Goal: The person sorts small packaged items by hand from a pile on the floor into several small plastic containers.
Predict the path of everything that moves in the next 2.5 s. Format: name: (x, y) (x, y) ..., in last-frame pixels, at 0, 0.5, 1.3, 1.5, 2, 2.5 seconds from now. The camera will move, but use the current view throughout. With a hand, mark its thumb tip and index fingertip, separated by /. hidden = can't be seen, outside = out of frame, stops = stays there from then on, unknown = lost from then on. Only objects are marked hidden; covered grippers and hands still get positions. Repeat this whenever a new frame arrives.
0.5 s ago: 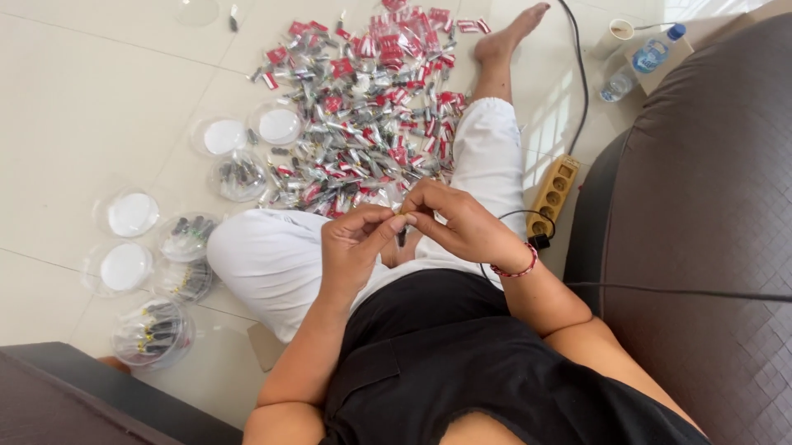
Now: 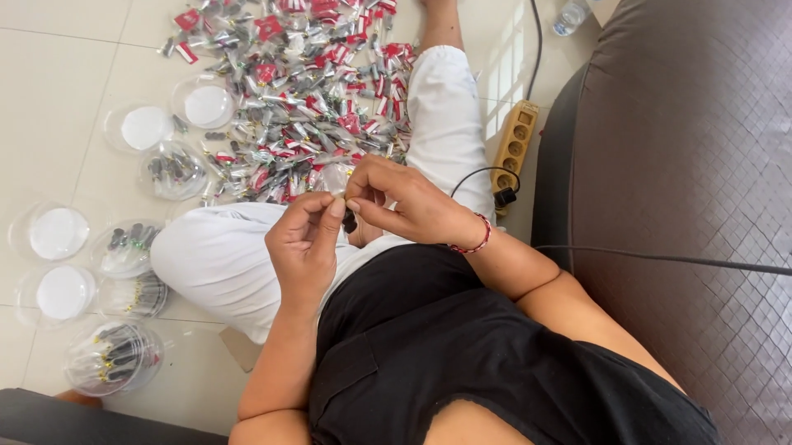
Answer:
left hand: (339, 203)/(338, 206) (337, 197)/(330, 197) (331, 192)/(327, 198) (329, 191)/(324, 198) (331, 199)/(328, 200) (352, 210)/(347, 198)

